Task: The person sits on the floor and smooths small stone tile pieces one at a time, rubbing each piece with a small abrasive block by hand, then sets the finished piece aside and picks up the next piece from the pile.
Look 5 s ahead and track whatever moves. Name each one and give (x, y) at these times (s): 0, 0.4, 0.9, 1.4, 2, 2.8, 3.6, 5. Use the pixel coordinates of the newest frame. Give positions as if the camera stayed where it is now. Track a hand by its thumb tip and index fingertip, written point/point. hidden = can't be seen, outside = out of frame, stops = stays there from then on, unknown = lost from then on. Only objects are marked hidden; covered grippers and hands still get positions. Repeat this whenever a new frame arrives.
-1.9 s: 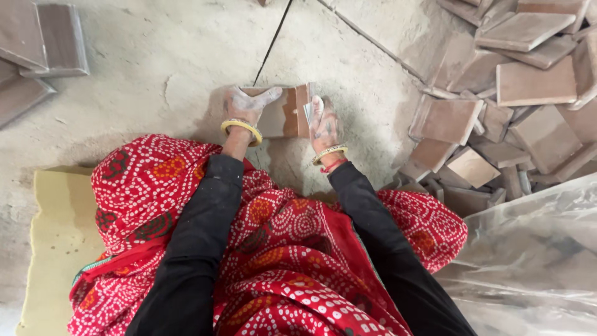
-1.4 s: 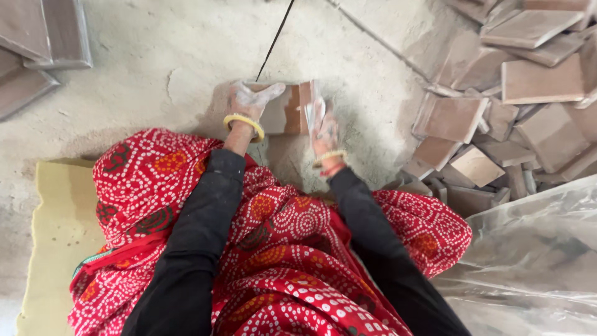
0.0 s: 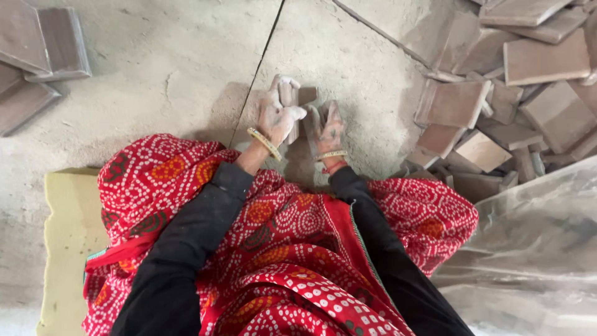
small pale gray abrasive block: (315, 123) (306, 99) (309, 81) (313, 152) (310, 88) (305, 81) (302, 86) (303, 114)
left hand: (300, 111)/(295, 91) (288, 113)/(285, 90) (283, 114)/(282, 96) (278, 99)/(273, 85) (305, 93)/(297, 83) (303, 93)/(291, 78) (310, 87)/(296, 80) (300, 90)/(291, 80)
right hand: (312, 114)/(333, 98) (312, 90)/(323, 82) (316, 69)/(326, 57) (310, 138)/(323, 135) (307, 85)/(309, 70) (298, 128)/(291, 95) (303, 140)/(292, 96) (299, 169)/(295, 119)

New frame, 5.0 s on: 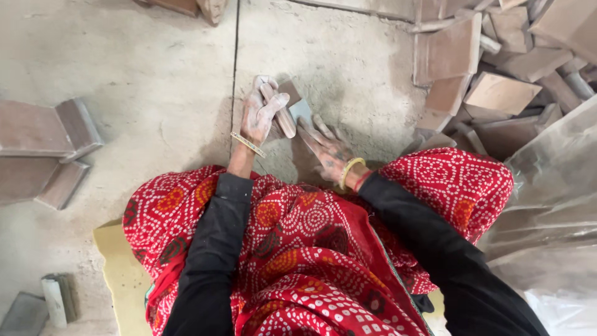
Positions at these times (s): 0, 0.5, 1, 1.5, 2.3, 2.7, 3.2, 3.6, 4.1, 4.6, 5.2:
brown angled stone tile piece: (284, 106) (281, 108) (280, 109) (272, 114) (285, 106) (278, 110) (272, 117) (267, 123) (272, 114) (271, 114) (277, 112)
small pale gray abrasive block: (303, 116) (293, 97) (313, 119) (294, 89) (303, 102) (298, 102) (279, 124) (264, 104) (267, 83) (267, 81) (250, 89)
left hand: (284, 97)/(275, 90) (281, 95)/(273, 88) (270, 111)/(261, 89) (262, 116)/(255, 92) (289, 106)/(277, 91) (270, 106)/(262, 91) (248, 108)/(245, 102) (248, 105)/(246, 100) (247, 97)/(255, 96) (235, 96)/(249, 89) (239, 112)/(251, 98)
right hand: (317, 170)/(297, 124) (298, 145)/(285, 108) (331, 151)/(322, 131) (307, 123)/(300, 102) (319, 138)/(304, 115) (316, 140)/(300, 122) (297, 159)/(289, 137) (292, 138)/(268, 108) (292, 114)/(273, 91) (286, 117)/(275, 99) (276, 124)/(259, 105)

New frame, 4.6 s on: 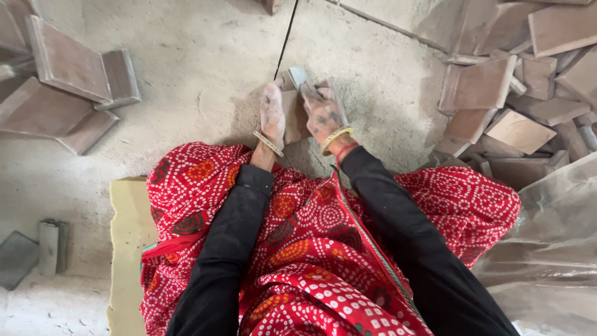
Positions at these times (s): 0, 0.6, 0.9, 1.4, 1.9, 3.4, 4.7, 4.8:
brown angled stone tile piece: (298, 111) (306, 110) (309, 108) (309, 111) (309, 110) stops
small pale gray abrasive block: (300, 79) (287, 82) (278, 85) (313, 114) (300, 117) (289, 84) (295, 128) (293, 113)
left hand: (269, 86)/(282, 84) (271, 102)/(283, 92) (267, 95)/(287, 88) (271, 90)/(295, 86) (261, 97)/(287, 94) (263, 90)/(295, 87) (270, 94)/(302, 86) (271, 92)/(301, 85)
right hand: (310, 117)/(303, 98) (303, 121)/(291, 99) (300, 121)/(286, 100) (325, 157)/(319, 137) (319, 150)/(313, 135) (298, 120)/(292, 107) (315, 171)/(303, 143) (312, 153)/(304, 126)

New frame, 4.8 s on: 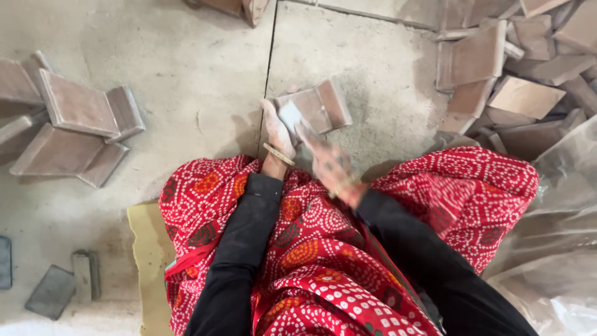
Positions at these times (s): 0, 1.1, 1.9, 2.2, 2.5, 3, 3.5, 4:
brown angled stone tile piece: (312, 110) (312, 116) (312, 116) (316, 112) (318, 100) (326, 112) (330, 112) (312, 109)
small pale gray abrasive block: (292, 118) (309, 90) (314, 104) (317, 97) (302, 84) (323, 90) (296, 113) (340, 135)
left hand: (268, 101)/(296, 89) (293, 107)/(296, 103) (282, 103)/(283, 88) (304, 100)/(308, 96) (321, 127)/(319, 98) (321, 139)/(324, 113) (322, 146)/(328, 128) (315, 117)/(296, 88)
right hand: (317, 154)/(304, 129) (322, 118)/(314, 95) (330, 136)/(322, 111) (331, 127)/(323, 103) (322, 121)/(313, 98) (331, 121)/(326, 100) (328, 132)/(316, 114) (338, 126)/(337, 118)

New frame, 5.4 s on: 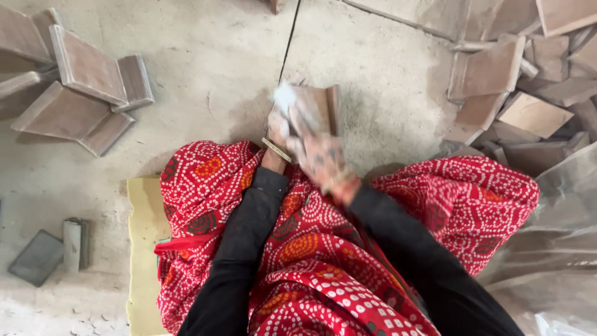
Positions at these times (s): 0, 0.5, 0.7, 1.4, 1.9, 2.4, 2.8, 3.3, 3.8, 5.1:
small pale gray abrasive block: (286, 99) (305, 81) (311, 93) (327, 118) (324, 107) (334, 127) (316, 129) (320, 120) (321, 121) (309, 105)
left hand: (276, 97)/(293, 82) (286, 96)/(308, 94) (289, 96)/(304, 92) (297, 97)/(299, 89) (296, 91)/(301, 84) (295, 88)/(303, 86) (292, 91)/(298, 87) (288, 93)/(300, 88) (277, 90)/(297, 90) (261, 102)/(291, 89)
right hand: (290, 135)/(298, 100) (305, 119)/(312, 93) (309, 128)/(315, 99) (326, 149)/(332, 120) (330, 145)/(331, 120) (325, 157)/(336, 129) (326, 154)/(324, 135) (329, 154)/(323, 127) (328, 153)/(320, 124) (325, 132)/(310, 110)

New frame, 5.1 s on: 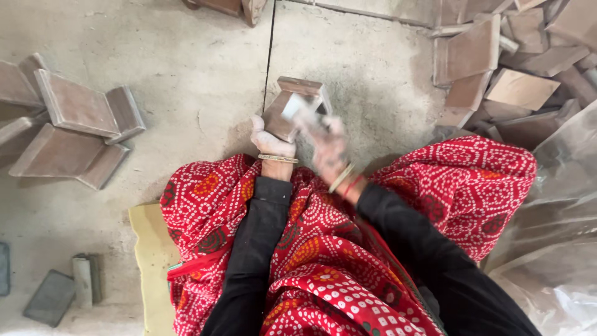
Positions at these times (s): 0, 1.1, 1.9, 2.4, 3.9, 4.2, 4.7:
brown angled stone tile piece: (293, 108) (289, 104) (300, 108) (308, 104) (308, 101) (305, 99) (311, 111)
small pale gray abrasive block: (297, 109) (293, 89) (309, 118) (293, 97) (303, 114) (297, 120) (314, 122)
left hand: (251, 113)/(278, 96) (252, 116)/(275, 98) (266, 92)/(285, 85) (276, 87)/(301, 77) (307, 144)/(308, 131) (307, 145)/(311, 127) (307, 149)/(306, 137)
right hand: (316, 134)/(299, 114) (312, 118)/(295, 97) (320, 146)/(312, 123) (300, 136)/(298, 106) (315, 124)/(311, 95) (318, 132)/(308, 105) (328, 139)/(317, 117)

